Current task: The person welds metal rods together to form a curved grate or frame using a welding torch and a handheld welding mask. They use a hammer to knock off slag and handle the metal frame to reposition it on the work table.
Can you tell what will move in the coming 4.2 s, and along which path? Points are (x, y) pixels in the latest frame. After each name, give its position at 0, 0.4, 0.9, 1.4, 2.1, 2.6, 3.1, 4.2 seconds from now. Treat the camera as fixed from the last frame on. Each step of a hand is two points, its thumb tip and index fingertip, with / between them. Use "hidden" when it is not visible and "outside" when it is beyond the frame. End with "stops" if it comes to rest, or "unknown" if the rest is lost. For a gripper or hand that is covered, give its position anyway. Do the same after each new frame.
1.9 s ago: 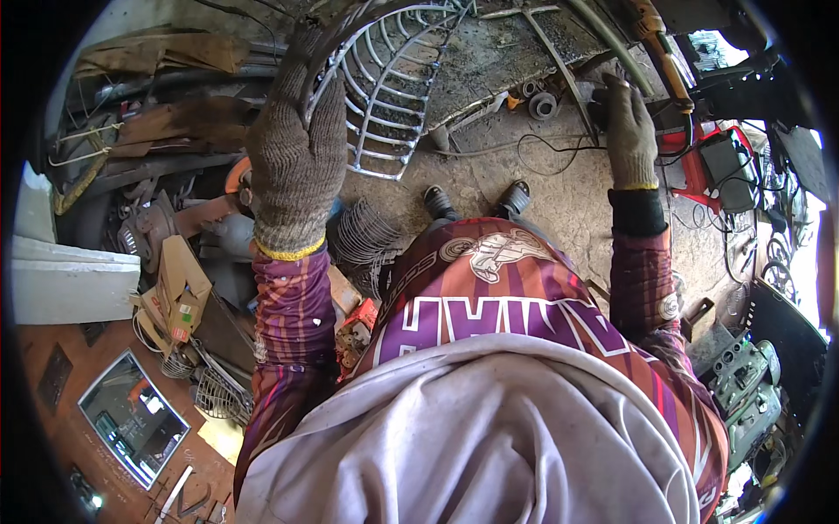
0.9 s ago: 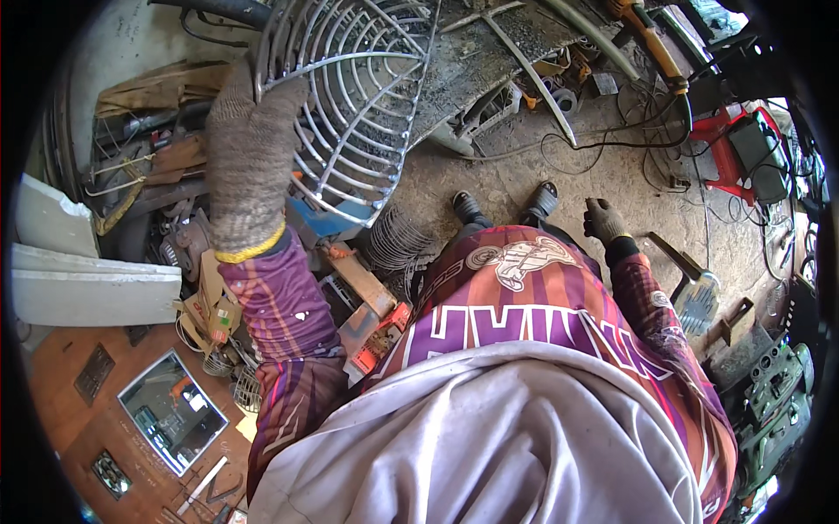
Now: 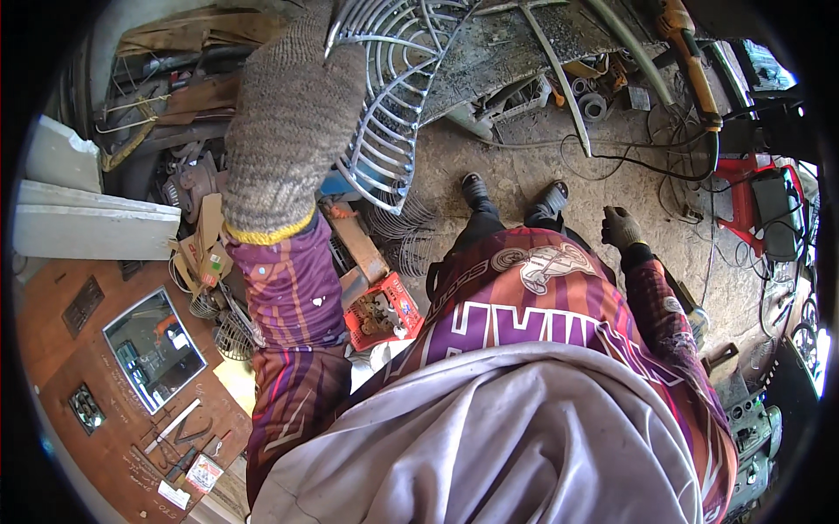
curved metal rod grate: (391, 85) (402, 84) (378, 94) (368, 70) (380, 63) (385, 42) (394, 41) (393, 72)
welding electrode holder with rod: hidden hidden hidden hidden hidden hidden (794, 213) (603, 161)
left hand: (341, 67)/(331, 24) (344, 85)/(359, 52) (324, 96)/(299, 59) (303, 95)/(292, 63) (307, 84)/(290, 53) (312, 57)/(291, 38) (350, 40)/(335, 18) (324, 35)/(310, 25)
right hand: (605, 205)/(602, 210) (602, 220)/(600, 226) (608, 216)/(606, 221) (625, 221)/(619, 225) (776, 94)/(780, 97) unknown

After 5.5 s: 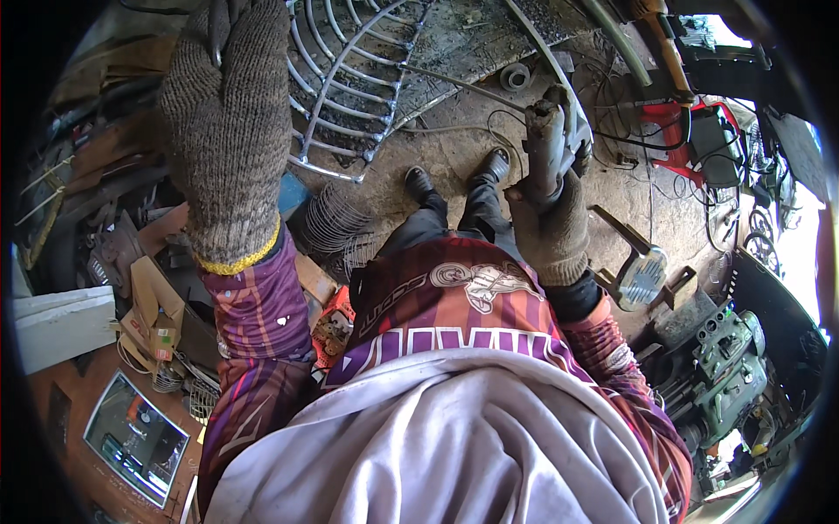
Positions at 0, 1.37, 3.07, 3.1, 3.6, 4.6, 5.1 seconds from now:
curved metal rod grate: (343, 72) (334, 78) (354, 66) (353, 64) (365, 25) (264, 89) (327, 45)
welding electrode holder with rod: (551, 151) (565, 141) (654, 148) (665, 151) (779, 193) hidden (750, 52)
left hand: (260, 41)/outside (223, 48)/(232, 5) (260, 50)/(253, 18) (260, 51)/(254, 19) (261, 14)/outside (174, 143)/(162, 109) (234, 41)/(205, 54)
right hand: (510, 196)/(547, 162) (511, 192)/(551, 159) (591, 178)/(609, 168) (608, 177)/(623, 169) (771, 210)/(764, 196) unknown

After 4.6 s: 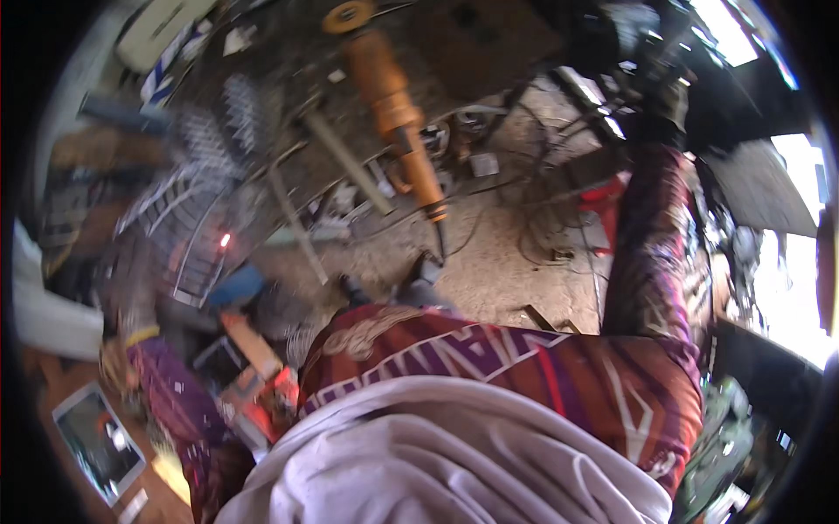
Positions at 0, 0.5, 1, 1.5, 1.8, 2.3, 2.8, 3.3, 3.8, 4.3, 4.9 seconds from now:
curved metal rod grate: (184, 229) (192, 222) (191, 229) (186, 248) (177, 257) (188, 247) (193, 240) stops
T-shaped steel chipping hammer: (291, 212) (291, 212) (288, 193) (289, 236) (255, 256) (244, 254) (250, 258) (251, 261) (247, 261) (252, 257) (250, 254)
welding electrode holder with rod: (662, 76) (649, 92) hidden hidden hidden hidden hidden hidden hidden hidden hidden
left hand: (136, 257)/(131, 233) (146, 229)/(143, 220) (151, 229)/(148, 202) (164, 243)/(160, 224) (150, 230)/(145, 207) (169, 234)/(154, 213) (175, 233)/(160, 213) (174, 230)/(157, 207) (176, 236)/(165, 217) stops
right hand: (637, 69)/(644, 66) (630, 108)/(637, 99) (309, 225)/(329, 217) (310, 283)/(315, 264) (286, 295)/(286, 271) (274, 294)/(272, 265) (277, 294)/(276, 264) (278, 297)/(276, 269) (275, 297)/(272, 269) (278, 293)/(279, 267) (281, 292)/(283, 267)

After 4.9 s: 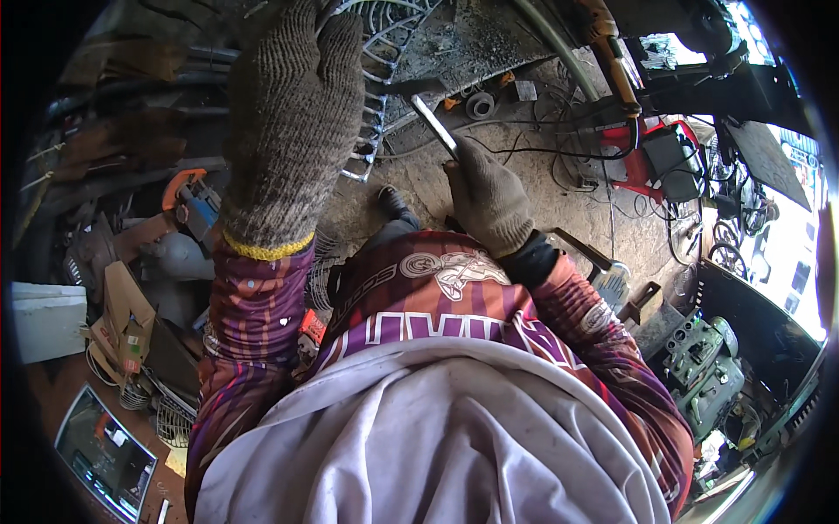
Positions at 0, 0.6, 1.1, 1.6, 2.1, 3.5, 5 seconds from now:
curved metal rod grate: (380, 63) (386, 57) (380, 57) (392, 55) (363, 73) (364, 77) (378, 69)
T-shaped steel chipping hammer: (427, 114) (471, 93) (456, 80) (469, 77) (471, 77) (467, 100) (500, 107)
left hand: (311, 75)/(341, 22) (312, 72)/(341, 22) (313, 64)/(346, 12) (317, 64)/(359, 14) outside (304, 18)/outside (320, 32)/outside
right hand: (454, 171)/(458, 139) (491, 152)/(495, 121) (497, 125)/(495, 90) (498, 123)/(495, 91) (495, 123)/(491, 92) (494, 153)/(499, 124) (507, 163)/(507, 148)

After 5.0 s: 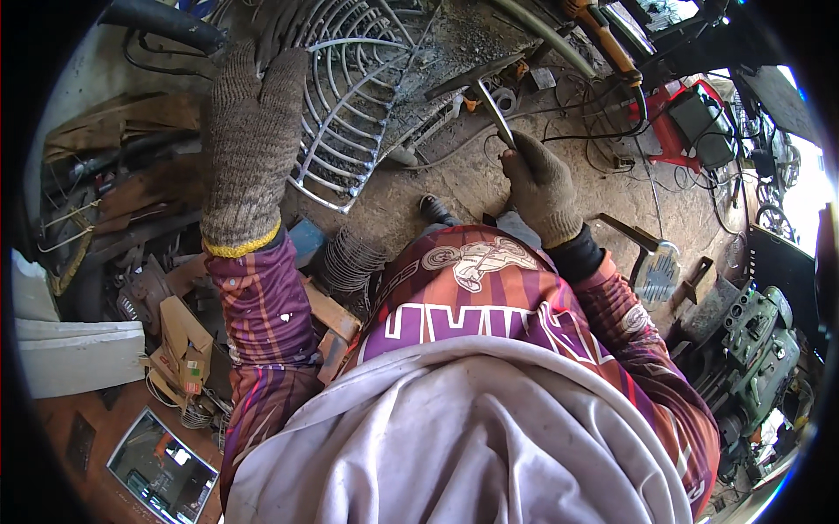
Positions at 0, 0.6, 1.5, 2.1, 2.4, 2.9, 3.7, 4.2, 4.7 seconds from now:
curved metal rod grate: (351, 98) (360, 87) (380, 76) (388, 62) (360, 86) (326, 117) (359, 72) (353, 59) (343, 73)
T-shaped steel chipping hammer: (488, 102) (484, 98) (495, 104) (502, 61) (468, 44) (478, 55) (500, 45) stops
left hand: (290, 81)/(274, 49) (337, 61)/(296, 21) (384, 33)/(398, 3) (415, 28)/outside (410, 40)/outside (315, 72)/(318, 25) (331, 48)/(324, 2) (326, 31)/(310, 6) (322, 51)/(290, 34)
right hand: (507, 156)/(507, 141) (501, 151)/(499, 151) (502, 157)/(498, 150) (522, 105)/(517, 89) (504, 71)/(502, 57) (530, 84)/(540, 51) (516, 67)/(521, 61) (696, 14)/(698, 15) (691, 11)/(694, 3)

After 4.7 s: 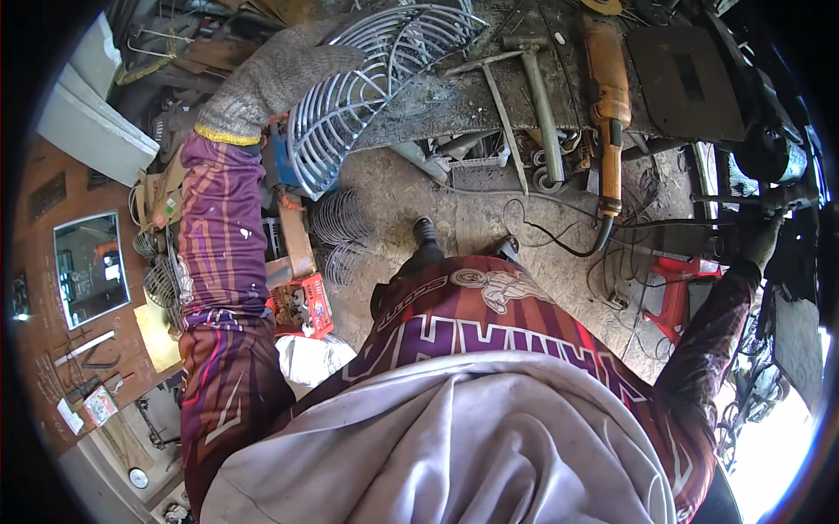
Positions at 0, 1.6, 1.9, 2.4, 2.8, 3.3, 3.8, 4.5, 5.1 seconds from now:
curved metal rod grate: (367, 81) (328, 150) (313, 158) (325, 157) (321, 155) (321, 158) (327, 169) (324, 176) (313, 175)
welding electrode holder with rod: (776, 203) (487, 213) (464, 224) (461, 222) (457, 219) (455, 220) (437, 219) (425, 218) (457, 223)
left hand: (353, 60)/(356, 31) (312, 92)/(339, 67) (302, 95)/(311, 58) (302, 112)/(332, 83) (310, 109)/(341, 81) (303, 111)/(336, 86) (314, 109)/(346, 84) (325, 101)/(354, 71) (308, 92)/(335, 61)
right hand: (759, 204)/(768, 199) (452, 256)/(484, 229) (433, 263)/(466, 229) (437, 259)/(466, 224) (433, 259)/(463, 223) (434, 258)/(462, 222) (426, 260)/(447, 223) (424, 254)/(442, 225) (435, 257)/(455, 227)

